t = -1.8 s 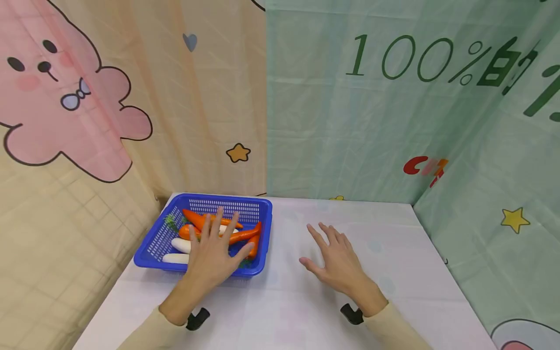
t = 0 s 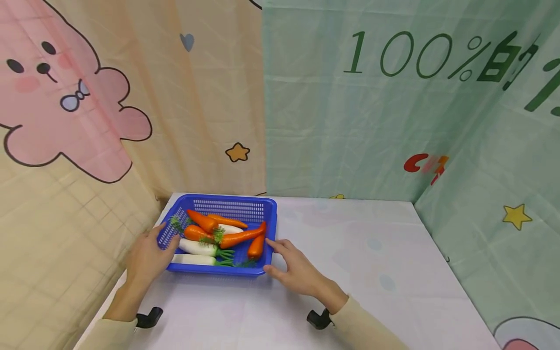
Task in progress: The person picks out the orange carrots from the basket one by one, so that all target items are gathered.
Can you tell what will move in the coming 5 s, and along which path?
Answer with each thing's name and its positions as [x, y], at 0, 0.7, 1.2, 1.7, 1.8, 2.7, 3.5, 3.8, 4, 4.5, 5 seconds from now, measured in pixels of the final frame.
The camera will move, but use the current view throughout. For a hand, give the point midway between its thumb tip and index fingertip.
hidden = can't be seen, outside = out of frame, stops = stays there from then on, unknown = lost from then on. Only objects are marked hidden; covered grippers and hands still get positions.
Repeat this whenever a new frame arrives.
blue plastic basket: [214, 234] [225, 236] [240, 237] [253, 239] [254, 239] [266, 245] stops
orange carrot: [240, 237] [240, 237] [240, 237] [240, 237] [240, 237] [240, 237] [240, 237] [240, 237] [240, 237] [276, 250] [277, 251]
left hand: [166, 232] [177, 235] [194, 239] [207, 244] [209, 245] [219, 252] [222, 231] stops
right hand: [262, 254] [273, 254] [288, 256] [301, 257] [304, 257] [317, 259] [293, 245] [279, 248] [275, 251] [272, 254] [273, 256]

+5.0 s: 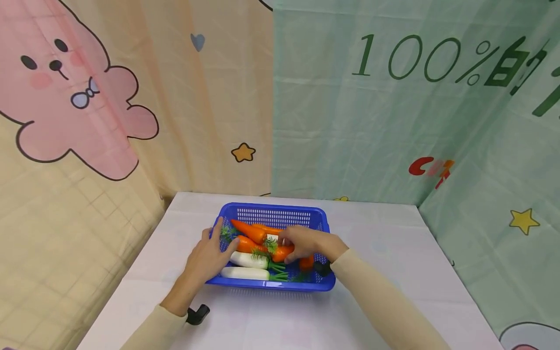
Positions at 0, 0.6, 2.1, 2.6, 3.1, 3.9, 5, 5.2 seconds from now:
orange carrot: [287, 251] [293, 250] [333, 216] [346, 213] [351, 221] [356, 226] [361, 227] [362, 227]
right hand: [278, 257] [283, 254] [325, 217] [338, 214] [345, 223] [350, 227] [321, 208] [310, 210]

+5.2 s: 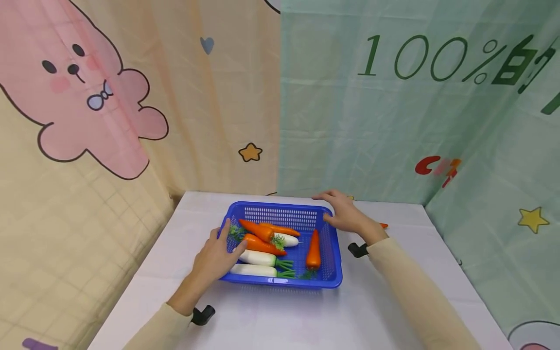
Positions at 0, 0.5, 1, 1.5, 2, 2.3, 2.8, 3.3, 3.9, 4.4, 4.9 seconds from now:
orange carrot: [257, 229] [257, 229] [257, 229] [258, 229] [262, 231] [266, 233] [266, 238] [271, 238] [278, 234] [282, 228] [289, 224]
right hand: [316, 208] [287, 222] [269, 230] [264, 240] [265, 248] [265, 250] [263, 252] [265, 248] [270, 241] [272, 234] [282, 228]

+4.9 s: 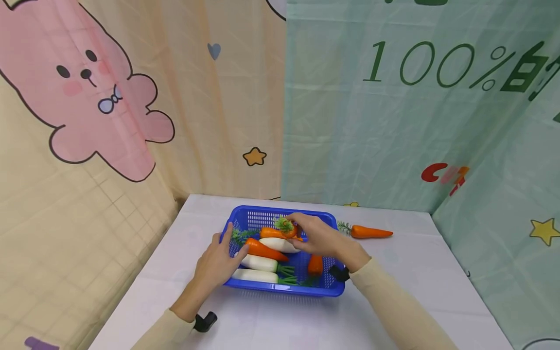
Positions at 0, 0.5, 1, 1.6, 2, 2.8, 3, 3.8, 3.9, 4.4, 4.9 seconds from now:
orange carrot: [291, 229] [303, 222] [313, 218] [328, 218] [337, 221] [354, 228] [357, 229] [367, 234] [368, 234] [372, 235] [373, 239]
right hand: [284, 233] [294, 227] [301, 220] [314, 219] [325, 221] [344, 227] [348, 229] [359, 235] [359, 235] [363, 237] [365, 242]

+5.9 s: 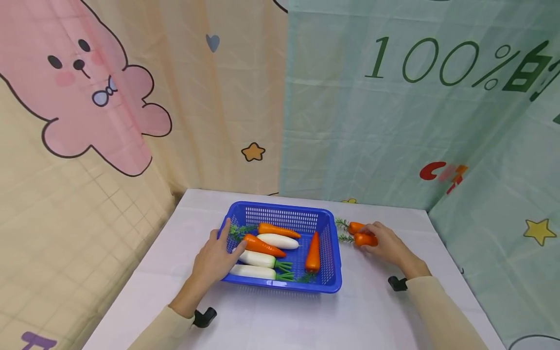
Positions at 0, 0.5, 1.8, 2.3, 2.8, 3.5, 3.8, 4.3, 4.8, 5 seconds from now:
right hand: [360, 242] [360, 242] [351, 234] [336, 230] [319, 233] [305, 258] [305, 264] [303, 267] [305, 271] [305, 274]

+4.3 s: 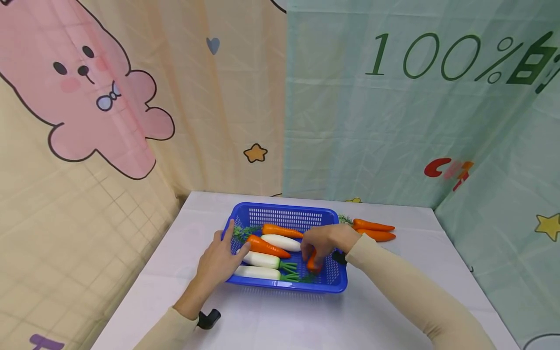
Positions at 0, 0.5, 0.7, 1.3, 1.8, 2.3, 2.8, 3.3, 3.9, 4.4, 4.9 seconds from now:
orange carrot: [314, 261] [315, 262] [315, 262] [315, 260] [316, 251] [320, 244] [326, 239] [331, 234] [337, 232] [345, 230] [349, 229]
right hand: [308, 267] [310, 272] [310, 274] [310, 271] [308, 263] [310, 256] [313, 249] [316, 241] [322, 238] [331, 233] [336, 231]

